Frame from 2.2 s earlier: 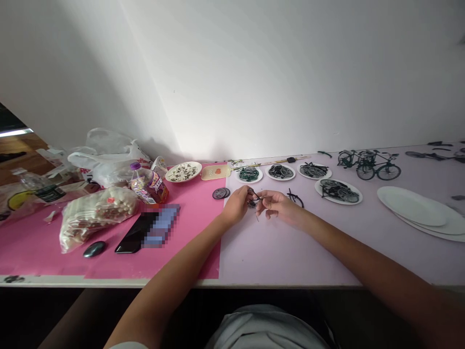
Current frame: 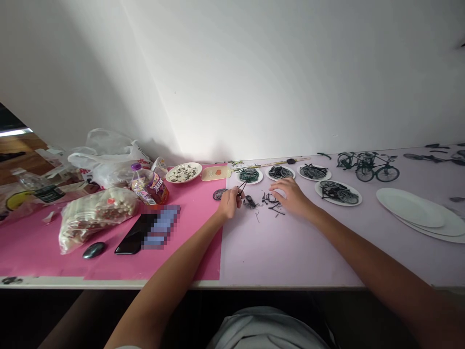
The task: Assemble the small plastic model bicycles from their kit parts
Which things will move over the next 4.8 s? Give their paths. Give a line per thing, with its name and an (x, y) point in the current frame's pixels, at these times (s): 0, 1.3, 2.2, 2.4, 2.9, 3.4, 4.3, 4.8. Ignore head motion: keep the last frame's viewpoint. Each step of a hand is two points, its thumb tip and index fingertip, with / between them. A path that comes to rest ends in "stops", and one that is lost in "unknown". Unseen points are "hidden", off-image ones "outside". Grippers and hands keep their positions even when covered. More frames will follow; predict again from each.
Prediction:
dark model bicycle frame: (240, 190) (228, 185) (244, 194) (244, 194) (242, 191) (243, 192) stops
left hand: (236, 185)/(243, 200) (214, 177)/(234, 191) (246, 205)/(244, 201) (245, 202)/(243, 200) (240, 199)/(241, 198) (240, 199)/(241, 198) (240, 199)/(242, 199) (249, 194)/(243, 202)
right hand: (272, 191)/(267, 192) (272, 195)/(264, 192) (276, 192)/(270, 193) (274, 192)/(269, 194) (284, 186)/(275, 186) (290, 187)/(284, 188) (289, 198)/(292, 200) (287, 195)/(283, 192)

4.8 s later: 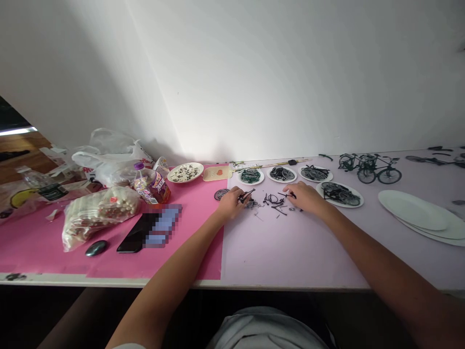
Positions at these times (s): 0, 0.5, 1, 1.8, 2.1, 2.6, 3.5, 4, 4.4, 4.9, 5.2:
dark model bicycle frame: (246, 195) (244, 193) (247, 195) (250, 197) (251, 198) (251, 199) (247, 191) (245, 194) (233, 187) (228, 185) (229, 186)
dark model bicycle front fork: (286, 195) (275, 190) (263, 195) (263, 199) (266, 202) (267, 207) (260, 199) (254, 205) (238, 200) (233, 196) (233, 197)
left hand: (250, 195)/(244, 202) (254, 193)/(248, 197) (258, 197)/(252, 203) (262, 201)/(256, 207) (265, 205)/(258, 211) (266, 207)/(256, 212) (256, 193)/(250, 200) (259, 197)/(255, 209) (243, 191)/(238, 195) (234, 192)/(231, 198) (235, 192)/(232, 197)
right hand: (289, 196)/(284, 193) (275, 191)/(270, 188) (268, 196)/(262, 196) (264, 198)/(260, 197) (264, 201)/(259, 196) (262, 201)/(259, 203) (264, 197)/(261, 197) (262, 200)/(258, 200) (263, 202)/(259, 201) (272, 193)/(266, 195) (281, 190)/(273, 190)

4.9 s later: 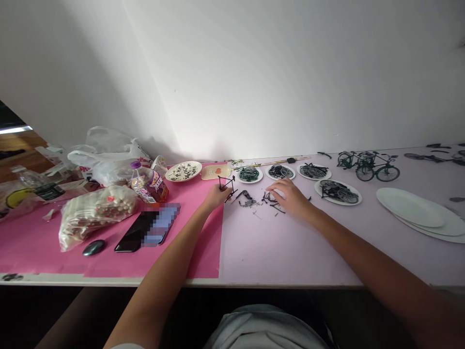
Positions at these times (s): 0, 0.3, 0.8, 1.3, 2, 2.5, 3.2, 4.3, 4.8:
dark model bicycle frame: (227, 183) (227, 184) (233, 189) (235, 191) (244, 194) (246, 196) stops
dark model bicycle front fork: (231, 195) (232, 196) (238, 195) (242, 192) (255, 198) (257, 200) (257, 199) (256, 200) (259, 197)
left hand: (232, 191)/(229, 196) (233, 191)/(230, 196) (233, 191)/(229, 196) (240, 192)/(238, 196) (255, 195)/(252, 203) (257, 198)/(253, 205) (258, 200)/(254, 207) (256, 192)/(255, 201) (256, 193)/(257, 198)
right hand: (270, 192)/(265, 193) (280, 188)/(272, 189) (288, 210)/(286, 207) (285, 206)/(286, 205) (262, 198)/(262, 190) (261, 201)/(260, 194) (261, 203)/(259, 196) (259, 202)/(260, 198) (260, 200)/(264, 197)

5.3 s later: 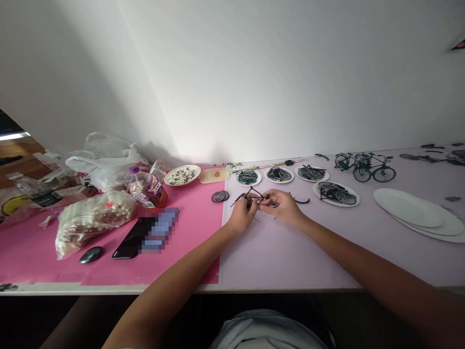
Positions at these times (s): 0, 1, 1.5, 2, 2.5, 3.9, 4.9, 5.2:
dark model bicycle frame: (251, 196) (254, 193) (253, 193) (233, 186) (231, 192) (226, 195) stops
dark model bicycle front fork: (262, 200) (262, 201) (262, 201) (236, 200) (238, 199) hidden hidden hidden
left hand: (258, 199)/(259, 202) (261, 210)/(261, 208) (260, 207)/(257, 208) (230, 188)/(227, 199) (226, 193)/(225, 198) (250, 198)/(246, 197) (259, 197)/(255, 198) (259, 196)/(255, 200)
right hand: (259, 206)/(262, 198) (262, 197)/(263, 200) (262, 198)/(262, 199) (263, 200)/(261, 200) (255, 221)/(251, 213) (261, 204)/(255, 201) (263, 199)/(261, 199) (260, 205)/(257, 205)

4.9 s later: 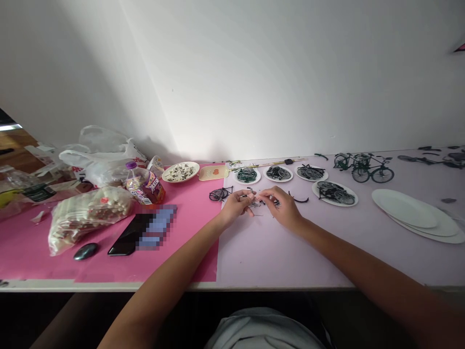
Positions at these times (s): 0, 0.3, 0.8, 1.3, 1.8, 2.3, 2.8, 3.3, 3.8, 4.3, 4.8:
tiny model bicycle crank piece: (253, 196) (252, 199) (253, 200) (254, 199) (255, 199) (254, 199) (253, 198) (251, 197) (243, 190) stops
left hand: (258, 195)/(254, 197) (258, 194)/(253, 198) (260, 195)/(256, 202) (259, 197)/(257, 203) (263, 199)/(260, 205) (258, 199)/(260, 204) (259, 198)/(258, 204) (257, 196)/(255, 202) (247, 188)/(248, 192) (244, 186)/(244, 191) (246, 189)/(247, 193)
right hand: (262, 198)/(260, 198) (258, 203)/(256, 204) (257, 205)/(254, 206) (255, 208)/(256, 195) (255, 209)/(254, 196) (255, 208)/(254, 196) (255, 208)/(255, 195) (264, 195)/(265, 179) (274, 186)/(271, 188) (264, 195)/(263, 187) (260, 207)/(256, 209)

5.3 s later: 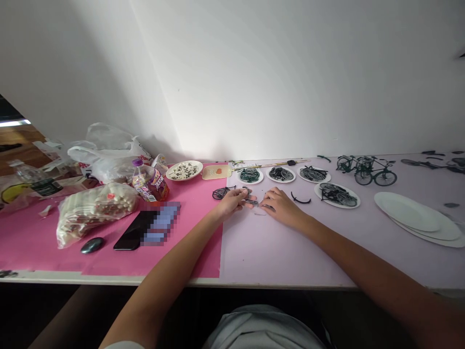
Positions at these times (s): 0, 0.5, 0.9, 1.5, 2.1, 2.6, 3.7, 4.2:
tiny model bicycle crank piece: (247, 193) (247, 193) (248, 194) (248, 193) (253, 194) (256, 196) (259, 198) (260, 199)
left hand: (251, 190)/(251, 194) (252, 192)/(252, 196) (252, 193)/(252, 197) (253, 191)/(252, 196) (257, 193)/(255, 199) (260, 197)/(258, 202) (262, 200)/(258, 204) (263, 201)/(262, 204)
right hand: (262, 207)/(258, 209) (260, 206)/(258, 207) (260, 205)/(259, 207) (260, 204)/(259, 206) (263, 197)/(262, 198) stops

